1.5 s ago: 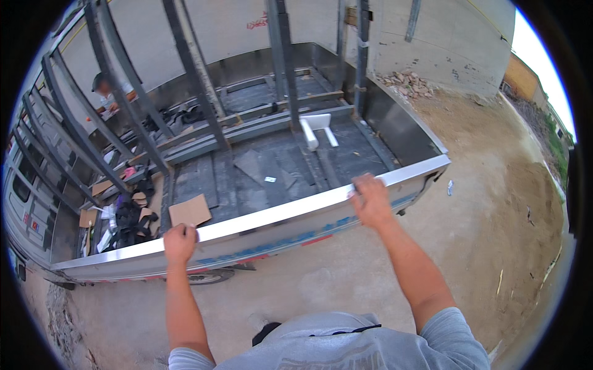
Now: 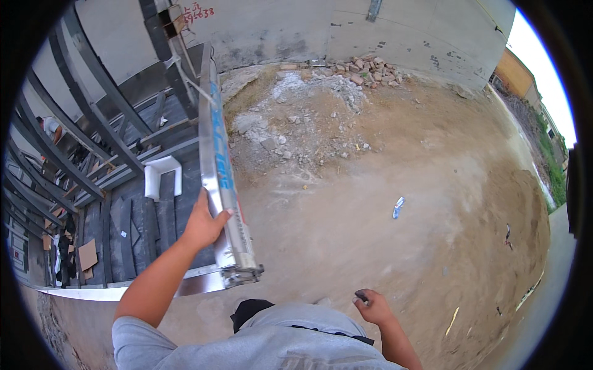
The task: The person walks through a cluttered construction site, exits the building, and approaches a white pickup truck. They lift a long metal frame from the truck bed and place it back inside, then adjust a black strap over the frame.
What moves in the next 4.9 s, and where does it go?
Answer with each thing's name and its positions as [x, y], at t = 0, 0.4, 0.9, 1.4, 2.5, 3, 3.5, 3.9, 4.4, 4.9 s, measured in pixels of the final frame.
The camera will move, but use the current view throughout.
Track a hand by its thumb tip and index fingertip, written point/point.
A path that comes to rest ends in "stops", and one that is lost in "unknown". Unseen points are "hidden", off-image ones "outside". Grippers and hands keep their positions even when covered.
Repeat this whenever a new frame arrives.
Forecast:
small dark handheld object: [361, 296] [371, 269] [352, 185] [280, 129] [203, 76] [203, 75] [202, 75] [207, 86] [206, 126] hidden
left hand: [225, 213]/[201, 191] [221, 190]/[191, 175] [225, 176]/[203, 164] [224, 178]/[202, 177] [221, 169]/[203, 180] [219, 162]/[202, 170] [245, 156]/[219, 157] [365, 263]/[373, 269] [380, 269]/[383, 270] [401, 293]/[403, 290]
right hand: [357, 299]/[358, 293] [365, 272]/[367, 270] [348, 188]/[349, 187] [279, 132]/[278, 132] [200, 77]/[200, 76] [200, 76]/[199, 75] [200, 76]/[199, 76] [207, 88]/[202, 84] [201, 133]/[200, 131] [159, 283]/[157, 269]

